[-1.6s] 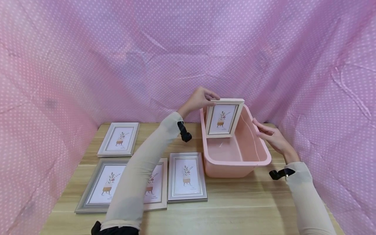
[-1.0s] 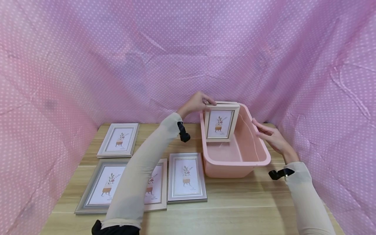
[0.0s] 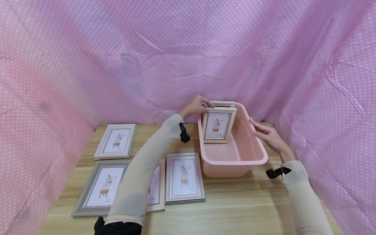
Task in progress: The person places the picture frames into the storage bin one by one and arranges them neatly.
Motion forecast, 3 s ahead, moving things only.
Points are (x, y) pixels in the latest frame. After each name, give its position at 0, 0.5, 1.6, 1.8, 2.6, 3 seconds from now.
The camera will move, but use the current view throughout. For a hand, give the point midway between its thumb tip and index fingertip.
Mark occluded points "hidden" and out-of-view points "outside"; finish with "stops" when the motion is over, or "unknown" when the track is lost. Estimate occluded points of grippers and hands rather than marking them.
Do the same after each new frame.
left hand: (211, 110) (210, 110) (210, 106) (209, 105) (195, 102) (171, 106)

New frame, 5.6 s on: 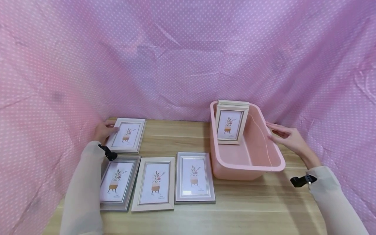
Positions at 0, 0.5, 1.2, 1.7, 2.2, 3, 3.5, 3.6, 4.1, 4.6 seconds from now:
white picture frame: (127, 134) (129, 135) (131, 134) (136, 132) (141, 129) (151, 119) (155, 115) (157, 114) (167, 110) (182, 103)
left hand: (114, 127) (117, 127) (123, 121) (127, 116) (135, 110) (140, 100) (141, 95) (143, 94) (152, 89) (166, 82)

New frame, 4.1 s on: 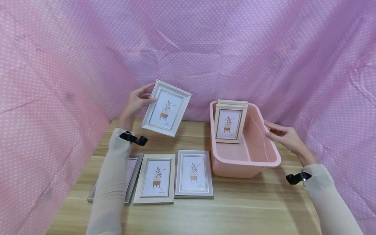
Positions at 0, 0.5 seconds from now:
white picture frame: (166, 108) (180, 102)
left hand: (153, 90) (166, 83)

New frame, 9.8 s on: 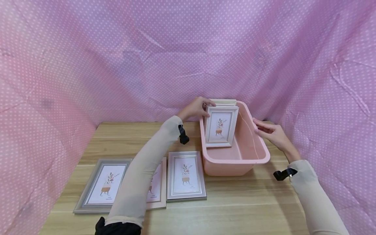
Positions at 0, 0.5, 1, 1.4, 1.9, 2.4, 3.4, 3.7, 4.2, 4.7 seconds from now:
left hand: (212, 111) (211, 111) (211, 111) (209, 110) (207, 109) (195, 115) (174, 152) (175, 156) (176, 157) (177, 158)

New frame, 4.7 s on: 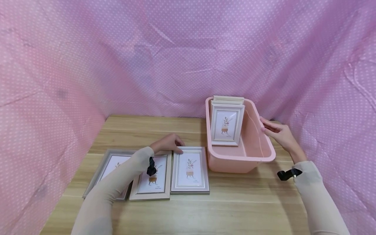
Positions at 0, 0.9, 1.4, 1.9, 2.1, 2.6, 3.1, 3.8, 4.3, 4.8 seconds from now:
silver picture frame: (190, 170) (190, 167) (190, 164) (190, 164) (190, 164) (190, 163) (190, 158) (189, 150) (188, 143) (186, 137)
left hand: (182, 152) (183, 147) (181, 144) (181, 143) (181, 142) (181, 140) (180, 136) (178, 129) (177, 124) (173, 117)

